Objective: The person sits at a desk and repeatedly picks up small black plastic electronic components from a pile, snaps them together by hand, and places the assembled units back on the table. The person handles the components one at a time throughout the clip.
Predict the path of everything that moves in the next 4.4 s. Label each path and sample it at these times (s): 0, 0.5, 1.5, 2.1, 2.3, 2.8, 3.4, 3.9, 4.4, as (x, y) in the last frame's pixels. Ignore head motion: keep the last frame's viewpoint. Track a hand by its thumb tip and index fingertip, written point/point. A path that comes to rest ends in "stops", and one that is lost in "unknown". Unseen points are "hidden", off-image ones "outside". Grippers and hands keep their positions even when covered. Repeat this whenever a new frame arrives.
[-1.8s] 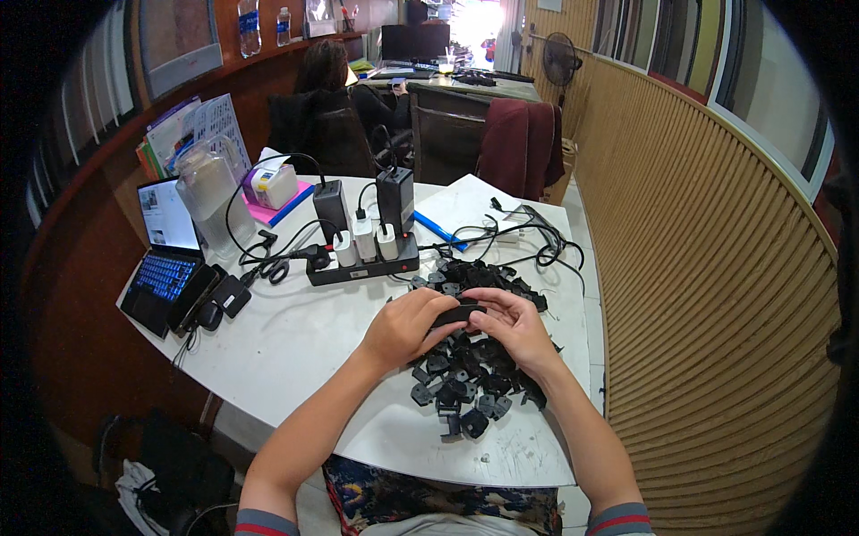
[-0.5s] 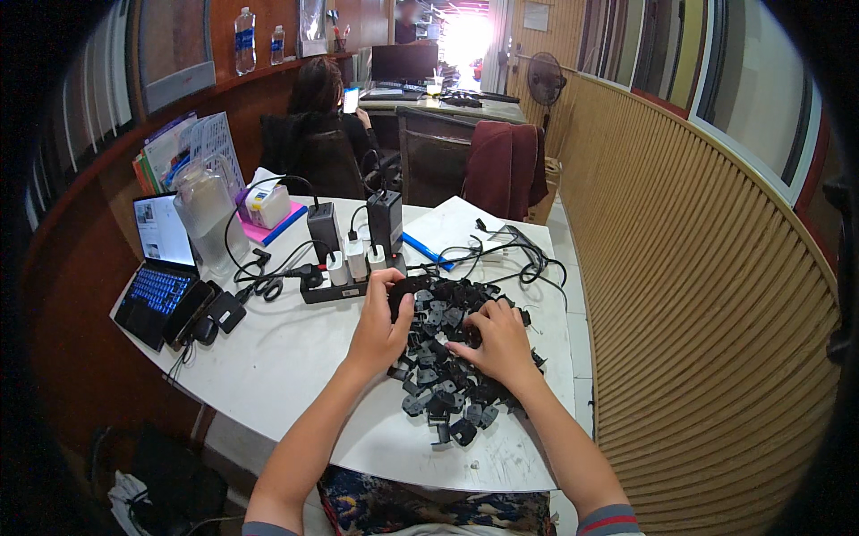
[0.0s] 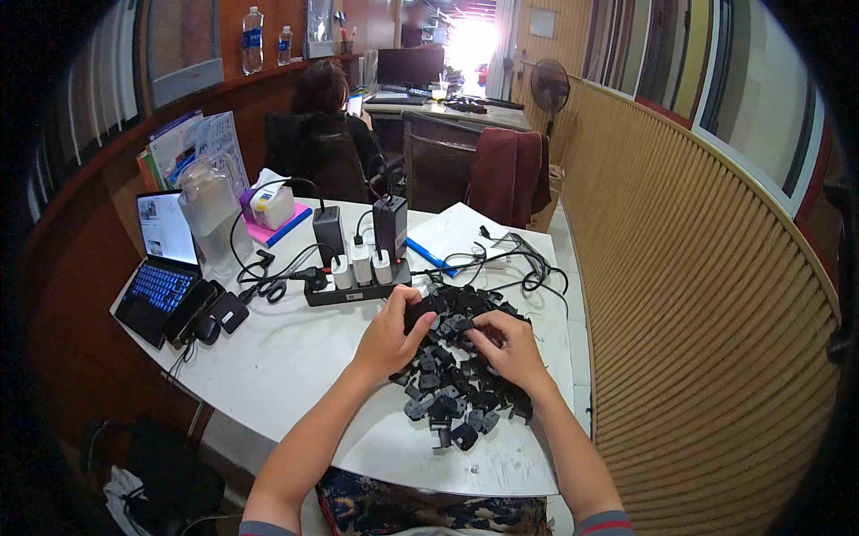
chain of black plastic clips: (419, 312) (418, 310) (414, 310) (418, 313) (418, 313) (435, 320) (447, 331) (451, 334) (429, 307)
small black plastic clip: (475, 330) (480, 314) (483, 313) (481, 318) (478, 316) (466, 317) (459, 328) (463, 331) hidden
left hand: (431, 315)/(414, 301) (430, 317)/(416, 295) (428, 312)/(417, 298) (430, 318)/(422, 298) (430, 318)/(422, 297) (447, 330)/(440, 306) (445, 344)/(448, 320) (448, 350)/(451, 327) (426, 319)/(426, 296)
right hand: (471, 336)/(473, 328) (475, 327)/(477, 305) (498, 308)/(476, 300) (485, 311)/(470, 308) (477, 321)/(471, 303) (467, 325)/(461, 307) (464, 325)/(453, 314) (464, 338)/(461, 324) (487, 317)/(483, 302)

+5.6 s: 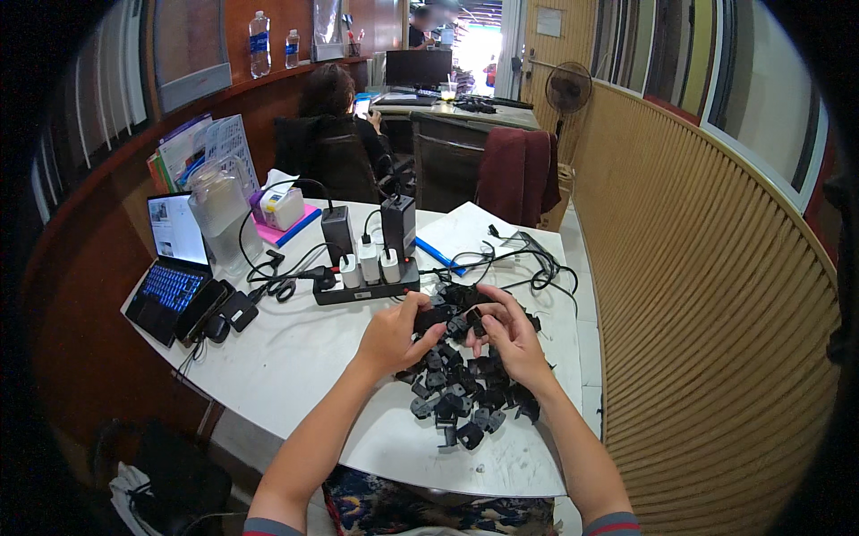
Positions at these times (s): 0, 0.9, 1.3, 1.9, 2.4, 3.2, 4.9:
chain of black plastic clips: (431, 318) (450, 325) (449, 327) (445, 328) (442, 328) (451, 329) (466, 334)
left hand: (441, 328)/(424, 302) (454, 338)/(448, 315) (456, 342)/(452, 319) (454, 346)/(455, 324) (452, 348)/(451, 327) (456, 341)/(456, 318) (460, 347)/(463, 326)
right hand: (486, 319)/(476, 298) (477, 326)/(466, 304) (470, 335)/(463, 318) (469, 334)/(463, 322) (465, 340)/(460, 323) (469, 333)/(462, 316) (474, 339)/(465, 324)

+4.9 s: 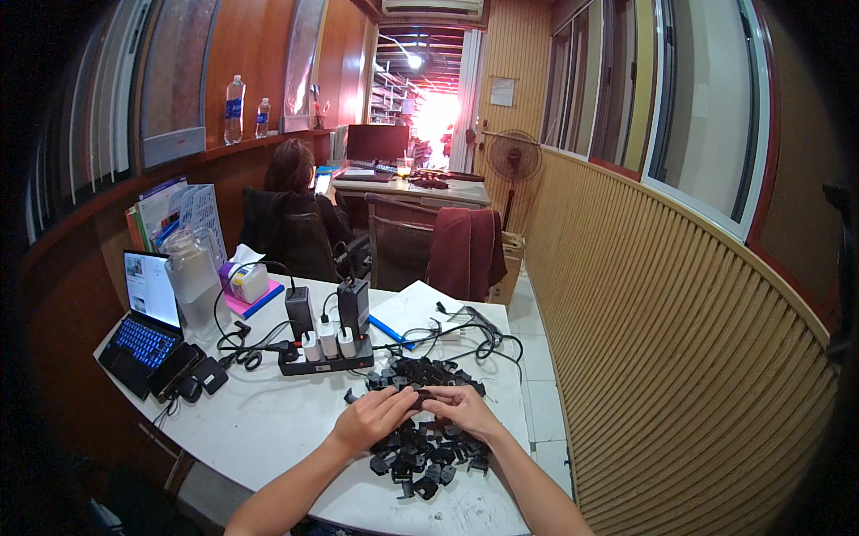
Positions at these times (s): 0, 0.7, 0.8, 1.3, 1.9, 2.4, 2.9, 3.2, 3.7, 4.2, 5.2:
chain of black plastic clips: (416, 401) (415, 402) (416, 403) (418, 410) (412, 405) (385, 384) (402, 395) (391, 392) (393, 394) stops
small black plastic clip: hidden hidden hidden hidden hidden hidden (447, 410) (442, 391) (431, 386) (432, 380) (418, 392)
left hand: (411, 412)/(413, 394) (413, 414)/(414, 396) (414, 414)/(415, 396) (413, 422)/(419, 402) (414, 418)/(418, 399) (391, 392)/(378, 371) (408, 404)/(396, 381) (403, 399)/(390, 376) (404, 400)/(397, 381) (406, 401)/(400, 383) (404, 408)/(408, 389)
right hand: (424, 405)/(416, 392) (420, 408)/(414, 393) (422, 410)/(417, 396) (423, 418)/(417, 401) (419, 411)/(414, 391) (444, 425)/(436, 416) (443, 421)/(441, 413) (436, 402)/(439, 395) (430, 396)/(428, 372) (440, 377)/(427, 365) (420, 402)/(412, 387)

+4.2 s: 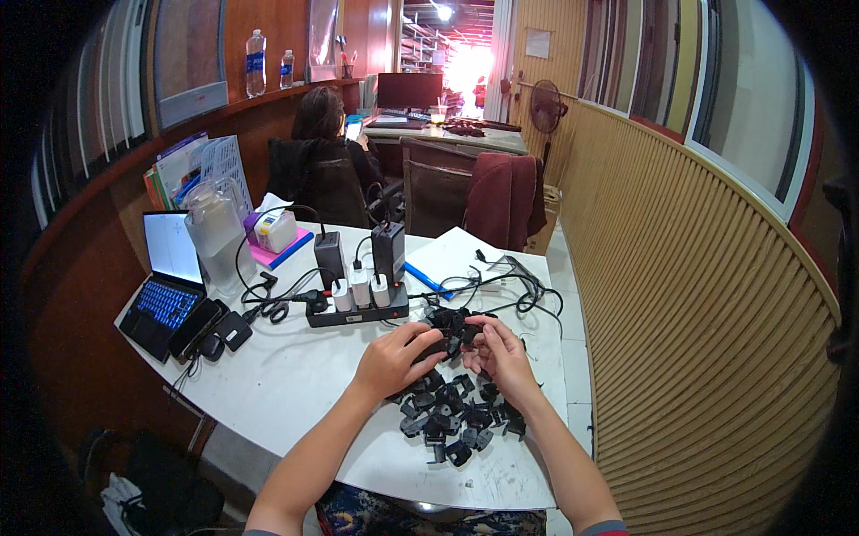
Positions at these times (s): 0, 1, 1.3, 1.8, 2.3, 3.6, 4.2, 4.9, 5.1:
chain of black plastic clips: (431, 348) (436, 350) (436, 349) (438, 349) (438, 352) (435, 351) (438, 355) (444, 360) (435, 332)
small black plastic clip: (471, 334) (456, 347) (454, 345) (456, 343) (455, 347) (454, 344) (459, 348) (462, 356) hidden
left hand: (442, 356)/(437, 336) (440, 363)/(446, 343) (438, 362)/(442, 341) (443, 361)/(443, 341) (438, 365)/(441, 345) (438, 362)/(443, 344) (440, 364)/(446, 346) (446, 372)/(455, 352) (432, 349)/(437, 330)
right hand: (480, 331)/(467, 317) (458, 357)/(449, 341) (454, 356)/(447, 338) (457, 353)/(446, 336) (453, 358)/(445, 338) (455, 355)/(447, 337) (455, 358)/(446, 339) (453, 374)/(451, 340) (464, 365)/(467, 336)

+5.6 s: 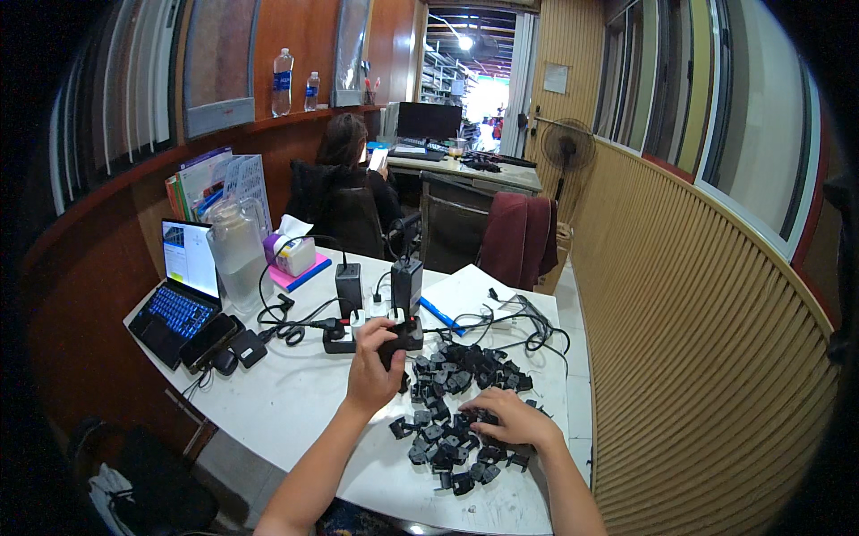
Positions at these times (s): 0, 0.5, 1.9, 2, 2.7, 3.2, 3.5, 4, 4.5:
chain of black plastic clips: (393, 346) (395, 346) (440, 381) (440, 381) (444, 387) (446, 389) (451, 391) (452, 395) (407, 346)
small black plastic clip: (472, 417) (476, 391) (469, 380) (469, 380) (465, 384) (466, 385) (468, 387) (466, 393) hidden
left hand: (403, 349)/(388, 333) (393, 349)/(387, 331) (448, 392)/(451, 373) (449, 393)/(451, 375) (454, 398)/(457, 383) (454, 397)/(458, 380) (455, 400)/(460, 384) (455, 408)/(465, 393) (406, 353)/(409, 332)
right hand: (474, 427)/(466, 411) (473, 400)/(468, 384) (471, 391)/(466, 365) (470, 393)/(465, 364) (465, 392)/(459, 370) (466, 391)/(459, 369) (464, 396)/(458, 370) (464, 406)/(458, 378) (466, 410)/(462, 398)

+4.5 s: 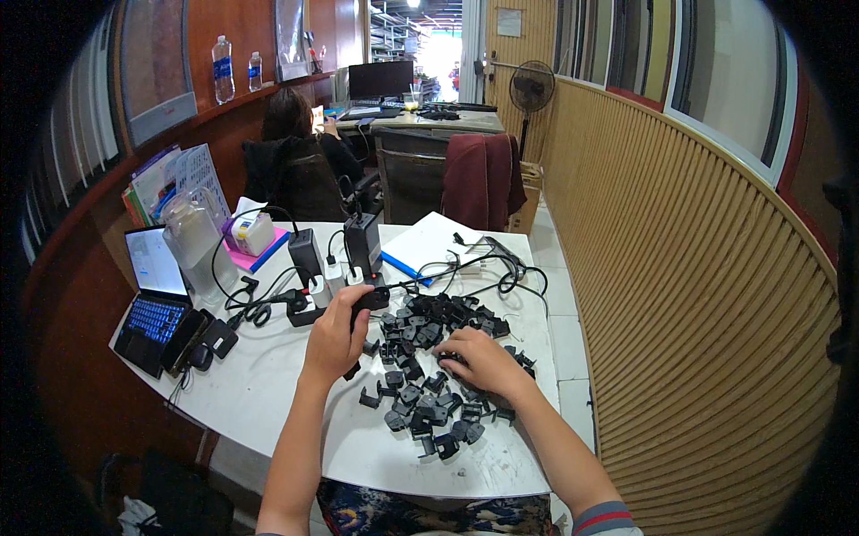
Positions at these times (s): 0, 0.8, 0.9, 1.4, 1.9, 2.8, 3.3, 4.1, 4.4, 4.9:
chain of black plastic clips: (365, 306) (401, 334) (401, 334) (406, 337) (405, 336) (411, 340) (416, 348) (329, 293) (363, 307) (396, 335)
small black plastic clip: (447, 358) (447, 329) (450, 326) (449, 340) (441, 330) (434, 336) (439, 342) hidden hidden hidden
small black plastic clip: hidden hidden hidden hidden hidden hidden hidden (440, 378) (446, 354) (450, 331)
left hand: (365, 312)/(365, 289) (413, 344)/(408, 320) (413, 345)/(408, 321) (416, 345)/(413, 323) (413, 344)/(413, 321) (421, 356)/(429, 337) (427, 359)/(434, 337) (323, 296)/(320, 279) (369, 313)/(360, 293) (407, 342)/(402, 322)
right hand: (443, 365)/(437, 353) (455, 327)/(441, 318) (453, 327)/(441, 318) (448, 325)/(431, 329) (441, 341)/(436, 307) (435, 351)/(433, 326) (440, 354)/(438, 332) (439, 386)/(432, 371) (450, 359)/(440, 348) (447, 344)/(439, 326)

